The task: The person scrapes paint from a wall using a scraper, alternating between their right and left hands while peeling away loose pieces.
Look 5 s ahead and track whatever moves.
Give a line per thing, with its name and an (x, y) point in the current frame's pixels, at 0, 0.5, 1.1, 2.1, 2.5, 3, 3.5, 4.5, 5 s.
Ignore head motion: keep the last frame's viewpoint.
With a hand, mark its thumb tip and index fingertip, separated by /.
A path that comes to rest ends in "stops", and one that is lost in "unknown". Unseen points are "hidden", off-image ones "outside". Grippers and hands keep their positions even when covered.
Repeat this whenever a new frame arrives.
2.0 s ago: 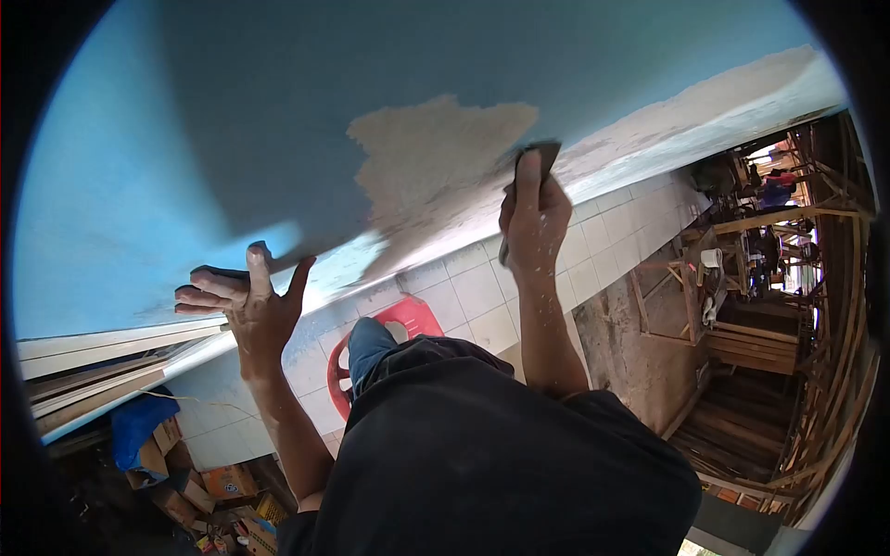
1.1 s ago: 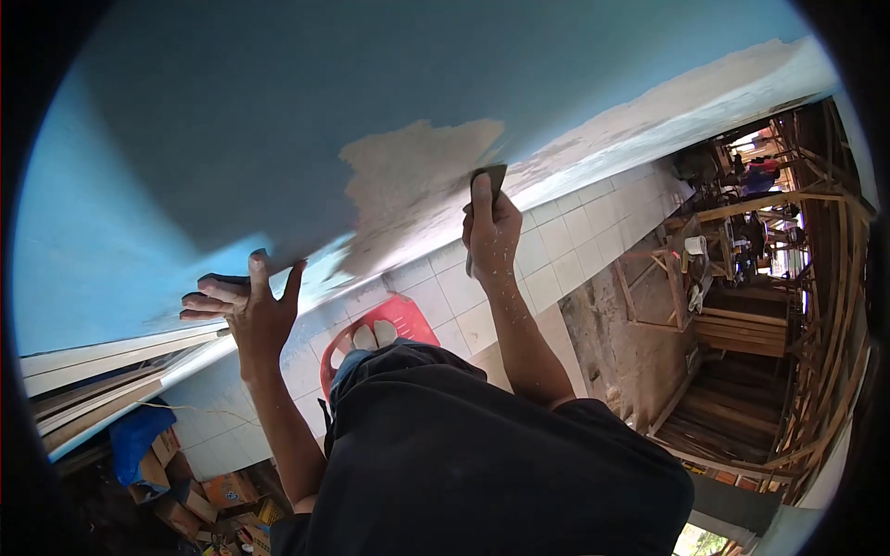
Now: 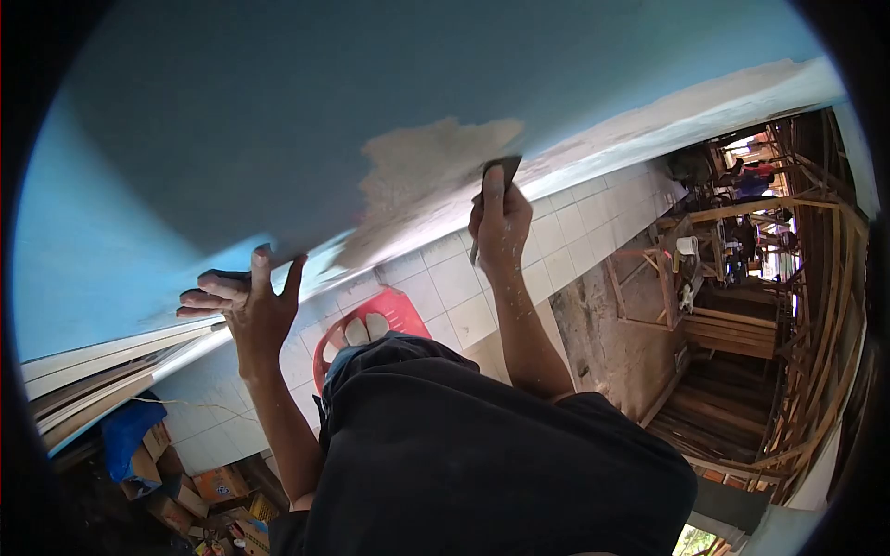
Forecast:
metal paint scraper: (509, 172) (512, 165) (522, 165) (522, 169) (533, 163) (540, 159) (559, 145) (535, 159) (533, 159)
right hand: (494, 169)/(481, 198) (498, 169)/(483, 201) (509, 162)/(496, 199) (512, 159)/(495, 193) (519, 157)/(498, 191) (528, 151)/(508, 191) (548, 139)/(525, 179) (519, 151)/(501, 185) (515, 158)/(497, 191)

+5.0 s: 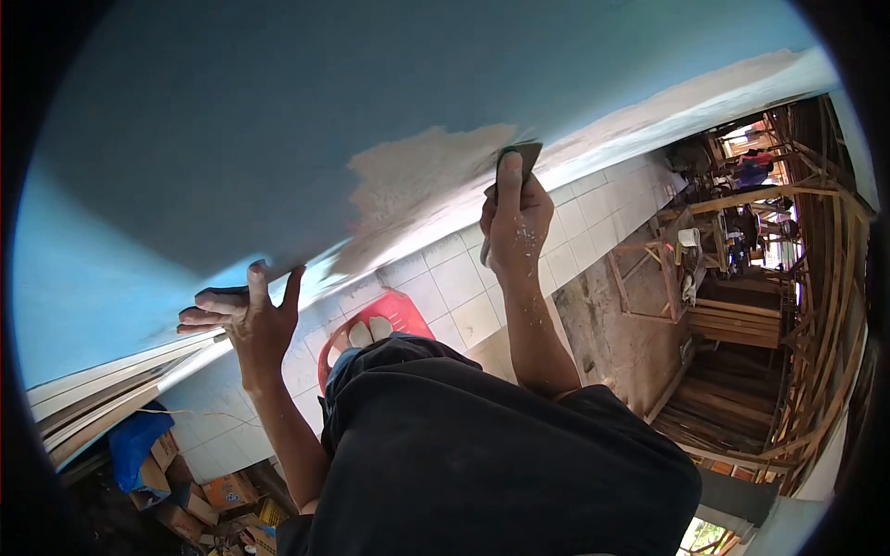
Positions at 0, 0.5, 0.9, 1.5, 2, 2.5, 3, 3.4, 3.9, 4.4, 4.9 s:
metal paint scraper: (527, 161) (526, 163) (530, 163) (536, 157) (552, 141) (522, 164) (536, 154) (528, 158) (459, 298) (476, 343) (477, 296)
left hand: (297, 275)/(258, 255) (295, 277)/(264, 257) (298, 273)/(264, 253) (290, 275)/(259, 266) (297, 278)/(263, 261) (299, 273)/(263, 263) (298, 272)/(255, 267) (295, 271)/(250, 260) (334, 297)/(277, 265) (503, 315)/(533, 272) (433, 311)/(435, 285)
right hand: (509, 162)/(492, 195) (509, 158)/(490, 196) (518, 155)/(496, 193) (519, 153)/(499, 192) (537, 139)/(514, 181) (508, 159)/(489, 196) (520, 151)/(498, 193) (517, 147)/(492, 186) (463, 315)/(460, 301) (469, 358)/(475, 349) (475, 300)/(470, 302)

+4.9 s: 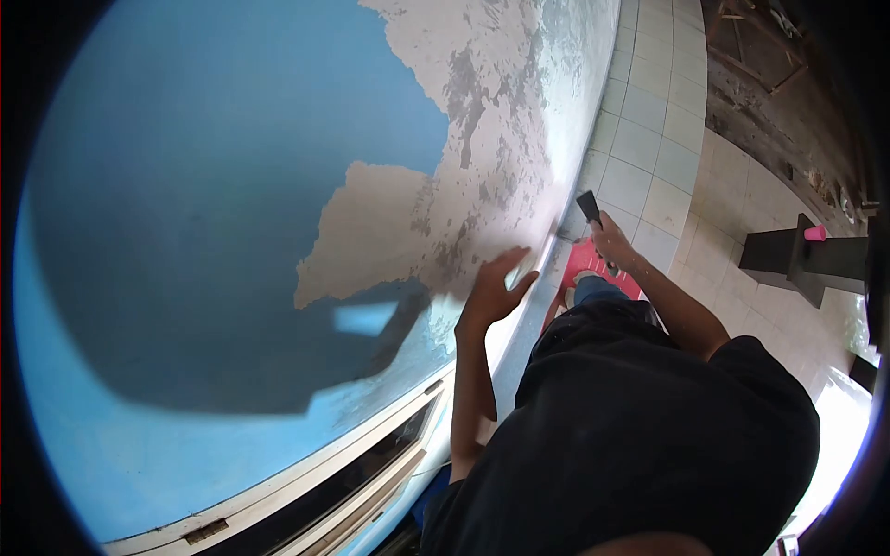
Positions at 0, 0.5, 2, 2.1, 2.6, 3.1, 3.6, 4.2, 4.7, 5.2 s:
metal paint scraper: (592, 215) (461, 175) (457, 158) (469, 164) (459, 156) (455, 153) (457, 154) (460, 156) (456, 161) (450, 161)
left hand: (533, 275)/(524, 251) (344, 344)/(360, 341) (327, 343)/(367, 351) (331, 343)/(359, 350) (328, 344)/(368, 350) (331, 345)/(364, 349) (331, 349)/(352, 350) stops
right hand: (591, 221)/(593, 225) (457, 184)/(474, 206) (445, 168)/(463, 181) (455, 172)/(473, 185) (448, 168)/(466, 181) (443, 167)/(461, 182) (446, 162)/(467, 181) (446, 168)/(469, 184) (443, 172)/(465, 188) (442, 173)/(468, 192)

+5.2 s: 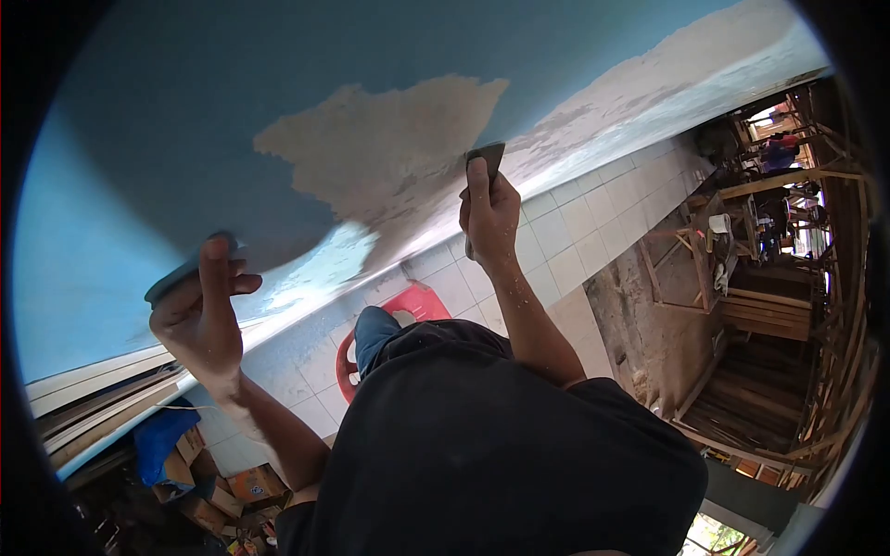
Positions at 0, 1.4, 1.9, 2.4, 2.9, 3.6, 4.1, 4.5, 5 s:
metal paint scraper: (492, 163) (504, 154) (499, 159) (514, 143) (510, 150) (518, 138) (512, 147) (506, 148) (521, 133)
right hand: (477, 164)/(471, 198) (489, 156)/(485, 190) (486, 155)/(479, 189) (498, 144)/(483, 179) (489, 146)/(482, 180) (500, 137)/(489, 172) (493, 144)/(487, 177) (487, 147)/(481, 184) (504, 132)/(488, 174)

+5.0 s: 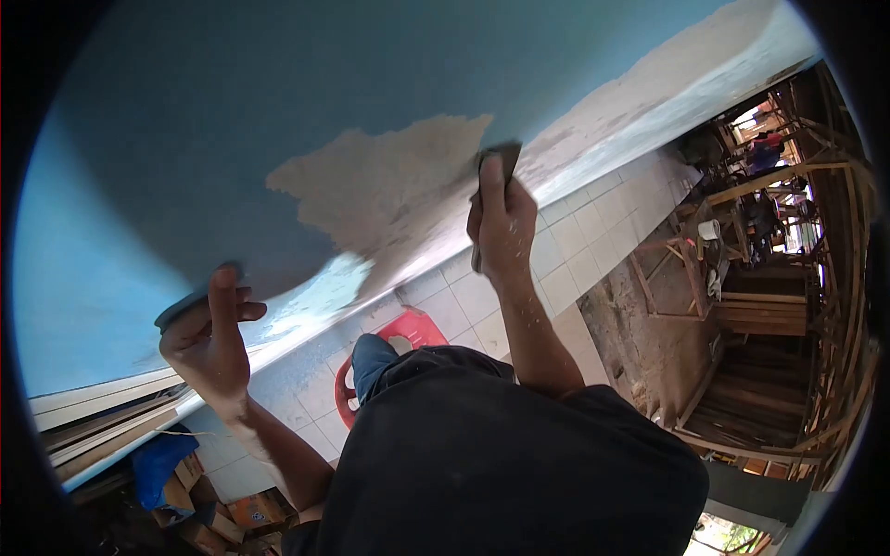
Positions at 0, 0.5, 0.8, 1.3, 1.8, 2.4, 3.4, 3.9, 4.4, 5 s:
metal paint scraper: (508, 161) (502, 168) (505, 166) (518, 152) (511, 159) (516, 153) (515, 173) (515, 178) (511, 168) (517, 167)
left hand: (227, 269)/(241, 287) (225, 265)/(236, 285) (225, 263)/(237, 285) (228, 265)/(239, 284) (228, 269)/(243, 283) (231, 263)/(248, 285) (532, 399)/(573, 265) (589, 289)/(607, 167) (577, 250)/(571, 137) (531, 185)/(496, 84)
right hand: (491, 161)/(477, 202) (486, 166)/(471, 200) (491, 163)/(477, 201) (498, 152)/(490, 193) (493, 157)/(486, 198) (503, 146)/(492, 192) (505, 172)/(479, 211) (507, 176)/(484, 220) (502, 170)/(476, 209) (507, 163)/(483, 204)

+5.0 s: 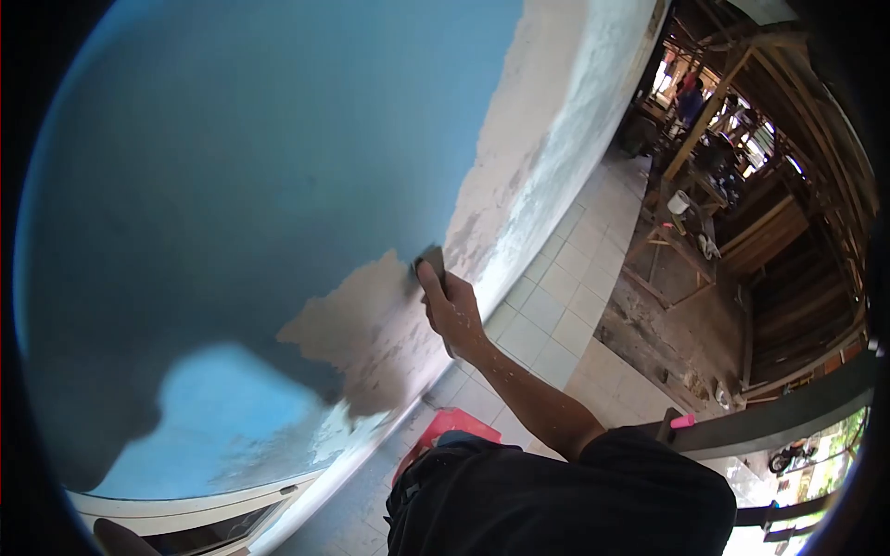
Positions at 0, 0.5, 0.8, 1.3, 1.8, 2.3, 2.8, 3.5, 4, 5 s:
metal paint scraper: (435, 265) (428, 271) (429, 266) (430, 276) (432, 279) (433, 281) (431, 267) (434, 281) (437, 289) (433, 281)
left hand: (412, 287)/(366, 244) (385, 278)/(343, 244) (380, 275)/(341, 247) (360, 274)/(330, 253) unknown

